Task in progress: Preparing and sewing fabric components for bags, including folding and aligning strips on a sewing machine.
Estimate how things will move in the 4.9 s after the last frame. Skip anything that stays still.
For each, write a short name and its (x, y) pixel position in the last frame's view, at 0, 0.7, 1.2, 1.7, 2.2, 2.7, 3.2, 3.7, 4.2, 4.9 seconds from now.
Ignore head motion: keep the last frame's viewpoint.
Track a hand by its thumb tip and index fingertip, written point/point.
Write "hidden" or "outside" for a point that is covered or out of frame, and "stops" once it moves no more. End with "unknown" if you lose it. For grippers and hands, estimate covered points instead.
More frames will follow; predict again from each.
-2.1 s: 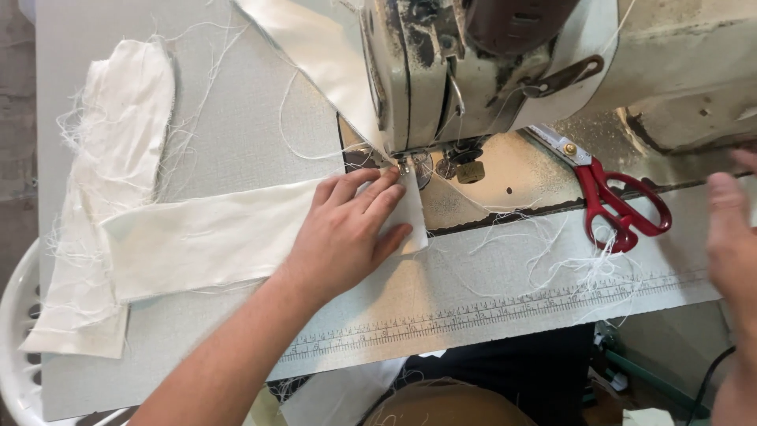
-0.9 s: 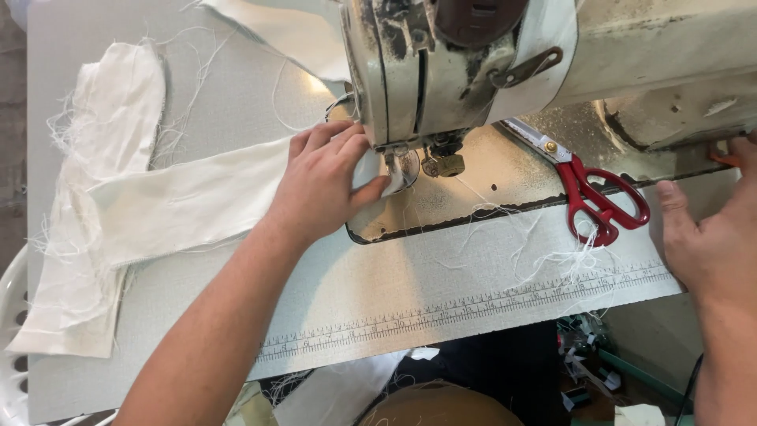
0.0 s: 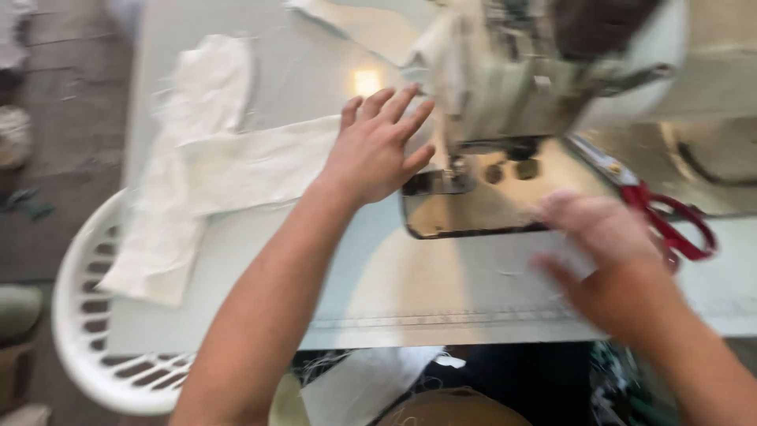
white fabric strip: (302, 160) (393, 71) (389, 79) stops
white fabric strip: (177, 166) (184, 155) (188, 162) (193, 167) (211, 237) (202, 246) (192, 251) (115, 109) (300, 278) (341, 275)
left hand: (431, 149)/(431, 104) (187, 231)/(162, 204) (81, 191)/(25, 198) (63, 266)/(64, 315) (251, 236)/(221, 170) (287, 231)/(281, 226) (282, 236)/(263, 220) (118, 198)/(103, 183) (193, 268)/(204, 254) (273, 256)/(252, 242)
right hand: (536, 259)/(543, 209) (293, 91)/(316, 46) (206, 110)/(208, 87) (250, 150)/(234, 120) (323, 250)/(316, 225) (352, 210)/(339, 174) (305, 202)/(298, 197) (74, 80)/(112, 84) (470, 240)/(479, 267) (489, 315)/(480, 309)

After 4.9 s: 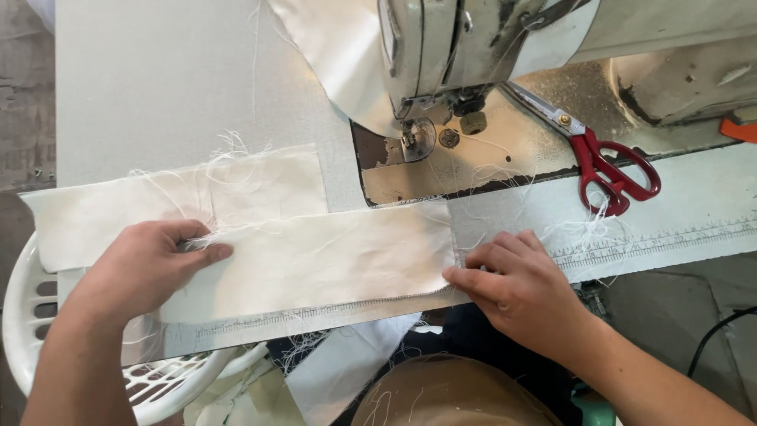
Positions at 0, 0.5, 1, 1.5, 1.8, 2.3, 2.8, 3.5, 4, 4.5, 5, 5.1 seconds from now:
white fabric strip: (307, 260) (313, 256) (296, 257) (295, 249) (280, 248) (275, 211) (273, 183) (268, 182) (266, 184) (265, 185) (274, 184) (275, 186)
left hand: (231, 249)/(209, 238) (232, 252)/(215, 256) (219, 248)/(194, 240) (222, 238)/(197, 236) (414, 251)/(416, 214) (410, 224)/(406, 178) (405, 200)/(404, 157) (403, 197)/(396, 160) (401, 200)/(395, 161) (407, 201)/(393, 165) (403, 205)/(398, 202) (408, 201)/(402, 200)
right hand: (456, 281)/(447, 275) (459, 247)/(457, 245) (437, 268)/(437, 262) (438, 270)/(426, 241) (432, 281)/(427, 226) (437, 233)/(426, 207) (510, 194)/(498, 146) (573, 151)/(563, 130) (515, 114)/(517, 129) (442, 216)/(435, 207) (433, 224)/(425, 209) (433, 225)/(426, 211)

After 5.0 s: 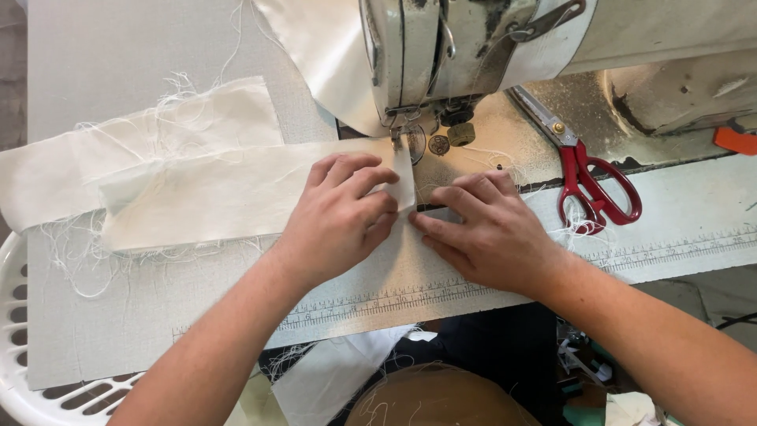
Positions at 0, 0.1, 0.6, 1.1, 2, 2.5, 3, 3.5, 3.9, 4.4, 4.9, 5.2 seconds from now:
white fabric strip: (254, 195) (256, 197) (257, 191) (252, 158) (223, 145) (248, 68) (302, 42) stops
white fabric strip: (136, 144) (136, 144) (136, 144) (136, 144) (136, 144) (64, 158) (179, 283) (270, 286) (333, 296) (320, 273) (353, 324) (348, 316)
left hand: (392, 214)/(387, 211) (397, 210)/(392, 209) (400, 207)/(388, 173) (396, 166)/(381, 127) (348, 114)/(355, 85) (117, 158)/(99, 131) (325, 257)/(310, 207) (368, 250)/(362, 252) (218, 212)/(203, 180) (2, 388)/outside (177, 289)/(186, 278) (260, 339)/(247, 312)
right hand: (423, 236)/(415, 219) (422, 237)/(415, 222) (420, 246)/(416, 226) (419, 205)/(409, 176) unknown

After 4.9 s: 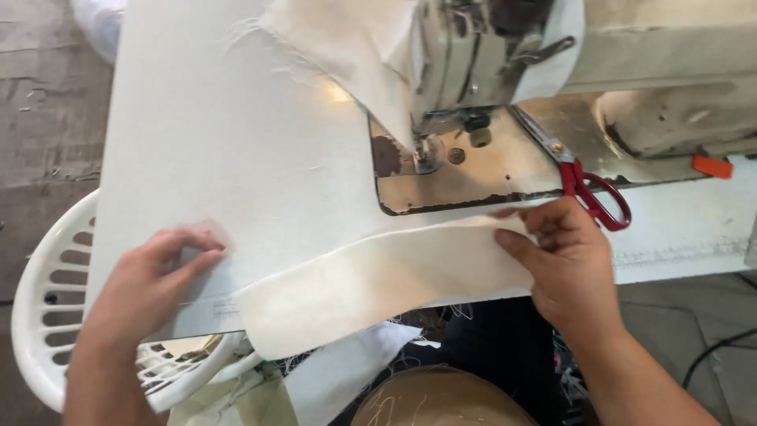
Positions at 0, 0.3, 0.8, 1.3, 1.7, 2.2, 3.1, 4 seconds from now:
white fabric strip: (384, 278) (378, 277) (272, 259) (281, 239) (292, 229) (303, 215) (310, 182) (308, 163)
left hand: (227, 257)/(232, 252) (290, 311)/(279, 289) (195, 241)/(187, 232) (385, 238)/(382, 224) (398, 212)/(397, 207) (416, 217)/(422, 186) (424, 206)/(414, 166) (422, 184)/(412, 147)
right hand: (502, 235)/(533, 231) (496, 231)/(521, 213) (412, 252)/(435, 215) (410, 251)/(432, 229) (419, 226)/(424, 227) (428, 201)/(436, 187) (486, 185)/(490, 156) (646, 174)/(711, 138)

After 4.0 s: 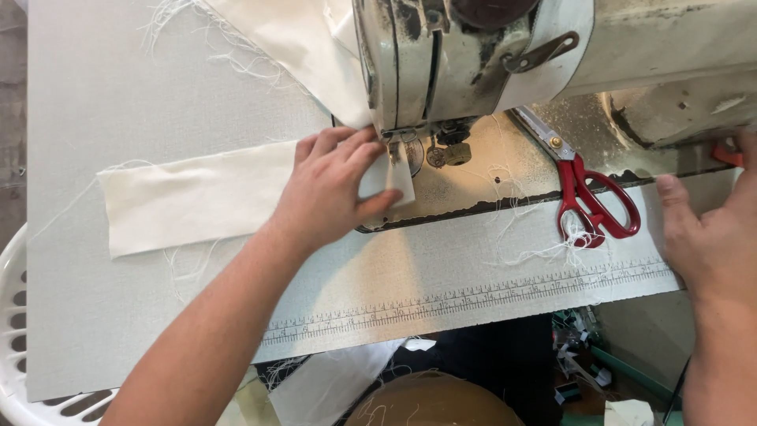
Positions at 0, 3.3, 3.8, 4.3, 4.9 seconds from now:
right hand: (661, 174)/(742, 131) outside outside outside outside

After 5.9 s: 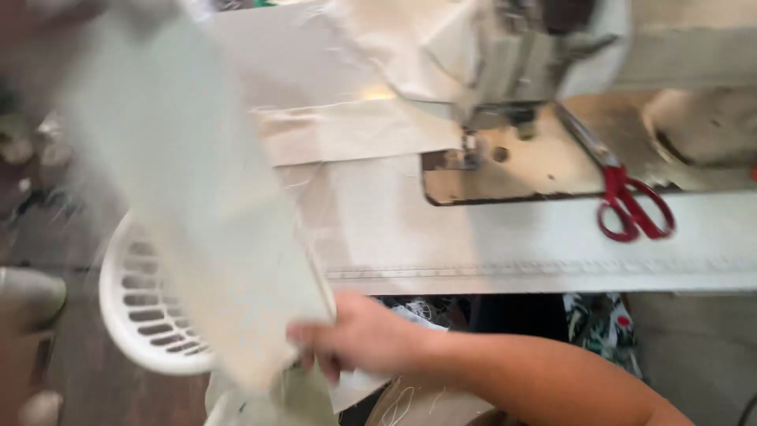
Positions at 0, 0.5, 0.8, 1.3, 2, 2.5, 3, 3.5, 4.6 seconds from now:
white fabric strip: (349, 130) (349, 130) (338, 96) (345, 91) stops
stack of white fabric strips: (195, 201) (219, 180) (222, 172) (220, 161) (231, 163) stops
white fabric strip: hidden hidden hidden (215, 162) (194, 171) (343, 217) (388, 245) (343, 239) (316, 208)
left hand: (290, 101)/(255, 48) (227, 156)/(210, 136) (237, 267)/(224, 243) (196, 222)/(209, 232) (207, 247)/(192, 239) (407, 244)/(412, 180) (310, 241)/(293, 238) (217, 233)/(216, 228) (430, 213)/(435, 178)
right hand: (296, 328)/(310, 346) (290, 222)/(282, 197) (296, 141)/(298, 108) (238, 276)/(243, 255) (221, 220)/(223, 214) (446, 230)/(435, 220) (520, 232)/(527, 196) (475, 212)/(500, 194) (445, 217)/(443, 188)

